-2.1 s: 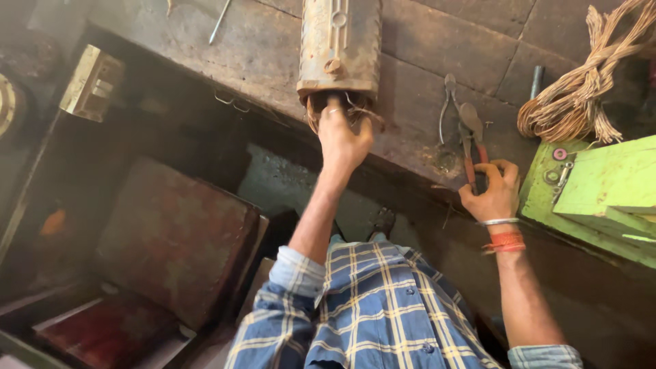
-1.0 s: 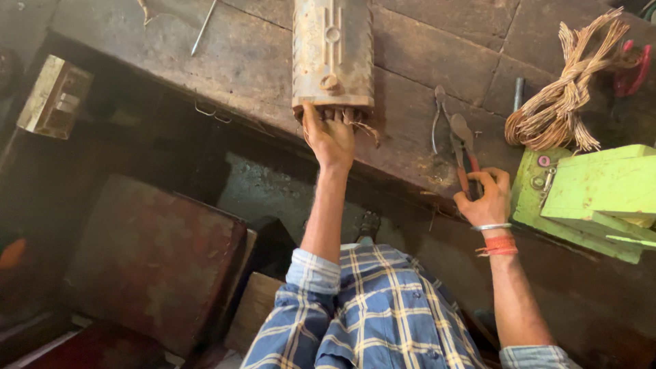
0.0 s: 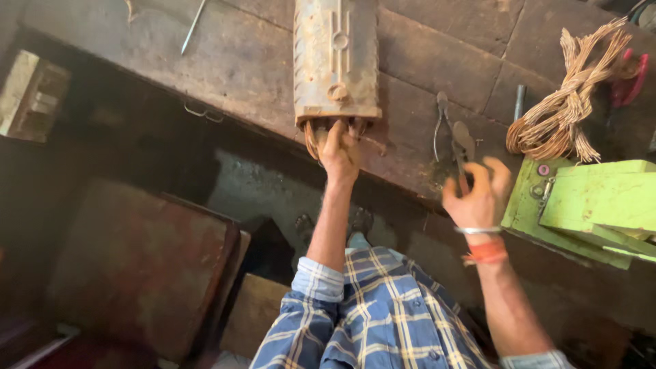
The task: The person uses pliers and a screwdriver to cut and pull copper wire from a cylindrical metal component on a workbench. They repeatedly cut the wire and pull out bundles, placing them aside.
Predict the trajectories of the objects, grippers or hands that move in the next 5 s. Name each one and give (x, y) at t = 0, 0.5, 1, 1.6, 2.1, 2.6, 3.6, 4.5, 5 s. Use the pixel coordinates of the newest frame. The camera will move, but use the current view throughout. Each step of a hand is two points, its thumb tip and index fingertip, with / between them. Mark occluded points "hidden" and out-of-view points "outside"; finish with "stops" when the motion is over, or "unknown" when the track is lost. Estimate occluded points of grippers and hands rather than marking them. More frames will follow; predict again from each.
cylindrical metal motor housing: (337, 56) (329, 58) (335, 49) (342, 70) stops
red-handled cutting pliers: (465, 157) (465, 157) (465, 157) (465, 157) (458, 166) (375, 206) (346, 159) (346, 142) (339, 142)
left hand: (340, 125)/(324, 103) (333, 114)/(335, 105) (331, 127)/(332, 118) (343, 139)/(344, 125) (342, 192)/(341, 186) (344, 206)/(351, 194) (324, 169)/(347, 174) (360, 169)/(340, 155) (376, 169)/(345, 150)
right hand: (452, 182)/(465, 172) (350, 151)/(337, 124) (342, 156)/(335, 121) (421, 194)/(417, 185) (452, 207)/(462, 201) (375, 260)/(371, 250) (341, 198)/(336, 198) (341, 204)/(333, 183) (326, 195)/(324, 179)

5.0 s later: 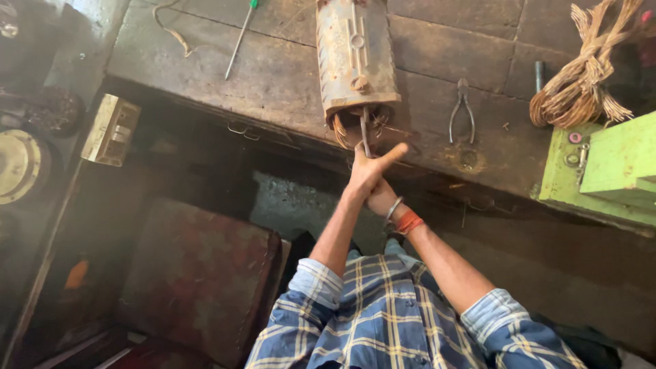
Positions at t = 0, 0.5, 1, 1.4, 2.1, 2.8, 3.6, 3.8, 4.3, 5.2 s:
red-handled cutting pliers: (366, 138) (363, 135) (363, 134) (367, 131) (372, 149) (494, 187) (491, 148) (492, 146) (491, 147) (485, 155)
left hand: (401, 154)/(370, 142) (391, 146)/(369, 143) (394, 144)/(370, 139) (395, 136)/(371, 141) (347, 132)/(320, 131) (347, 106)/(315, 101) (343, 121)/(330, 105) (352, 124)/(327, 84) (394, 127)/(388, 118) (368, 133)/(383, 118)
right hand: (358, 192)/(355, 177) (354, 185)/(348, 174) (343, 197)/(353, 168) (361, 173)/(359, 164) (376, 186)/(371, 171) (485, 225)/(495, 212) (495, 189)/(500, 174) (496, 188)/(502, 173) (496, 189)/(503, 174) (493, 197)/(498, 176)

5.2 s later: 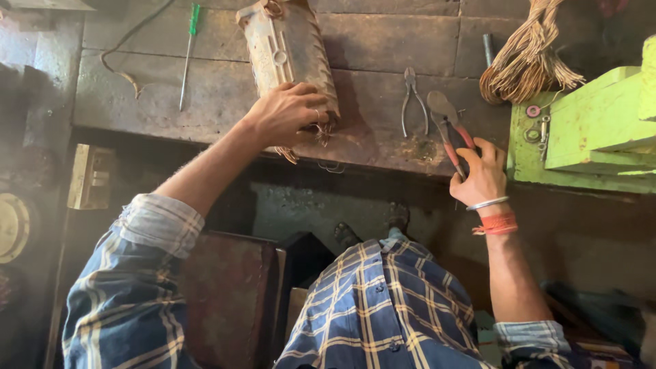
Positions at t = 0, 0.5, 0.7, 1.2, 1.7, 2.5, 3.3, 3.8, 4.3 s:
red-handled cutting pliers: (450, 131) (456, 130) (450, 126) (437, 147) (354, 167) (340, 158) (469, 179) (485, 135) (463, 127)
short piece of copper wire: hidden hidden hidden (334, 150) (337, 153) (336, 149) (442, 103) stops
left hand: (311, 140)/(324, 122) (345, 156)/(351, 141) (344, 165)/(351, 153) (332, 167)/(327, 157) (326, 170)/(323, 165) (326, 175)/(320, 171) (436, 118)/(437, 99) (376, 146)/(373, 134) (290, 14)/outside
right hand: (460, 175)/(460, 153) (462, 168)/(466, 151) (459, 163)/(461, 148) (441, 175)/(443, 174) (382, 194)/(373, 187) (371, 178)/(349, 172) (471, 211)/(482, 182) (472, 170)/(485, 151) (387, 197)/(390, 182)

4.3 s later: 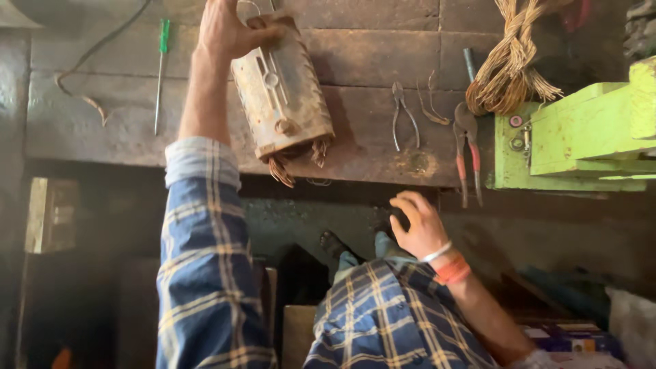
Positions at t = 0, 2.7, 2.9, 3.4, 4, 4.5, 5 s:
cylindrical metal motor housing: (279, 87) hidden hidden hidden (281, 26) (274, 28) (278, 44)

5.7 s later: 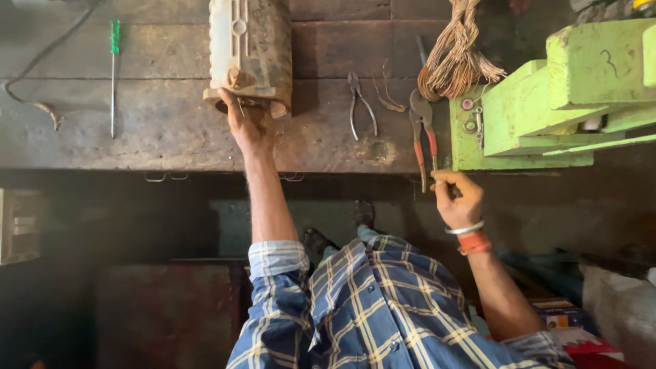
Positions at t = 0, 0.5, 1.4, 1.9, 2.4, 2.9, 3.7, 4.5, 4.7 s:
cylindrical metal motor housing: (250, 49) (257, 44) (258, 46) (238, 70) stops
red-handled screwdriver: hidden hidden hidden hidden hidden hidden hidden (286, 213) (301, 193)
left hand: (220, 96)/(232, 75) (231, 96)/(244, 75) (254, 93)/(257, 86) (227, 176)/(230, 169) outside outside outside (257, 217)/(265, 203) (264, 175)/(261, 154)
right hand: (439, 179)/(436, 176) (432, 177)/(429, 175) (374, 182)/(368, 180) (339, 181)/(335, 181) (316, 208)/(308, 202) (304, 272)/(298, 272) (279, 266)/(271, 263) (297, 238)/(306, 221) (317, 231)/(315, 210)

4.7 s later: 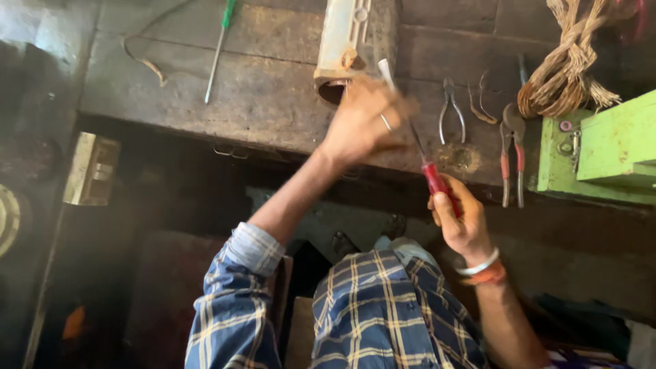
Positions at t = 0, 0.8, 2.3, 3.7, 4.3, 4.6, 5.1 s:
cylindrical metal motor housing: (359, 41) (358, 39) (371, 42) (363, 48) (353, 36) (343, 32) (348, 23)
red-handled screwdriver: (423, 156) (424, 163) (430, 124) (377, 60) hidden hidden hidden
left hand: (394, 131)/(407, 107) (374, 93)/(333, 81) (381, 119)/(407, 52) (399, 92)/(392, 75) (386, 92)/(394, 71) (381, 89)/(389, 68) (388, 74)/(377, 42)
right hand: (435, 194)/(430, 175) (436, 200)/(447, 182) (442, 153)/(456, 136) (402, 2)/(385, 13) unknown

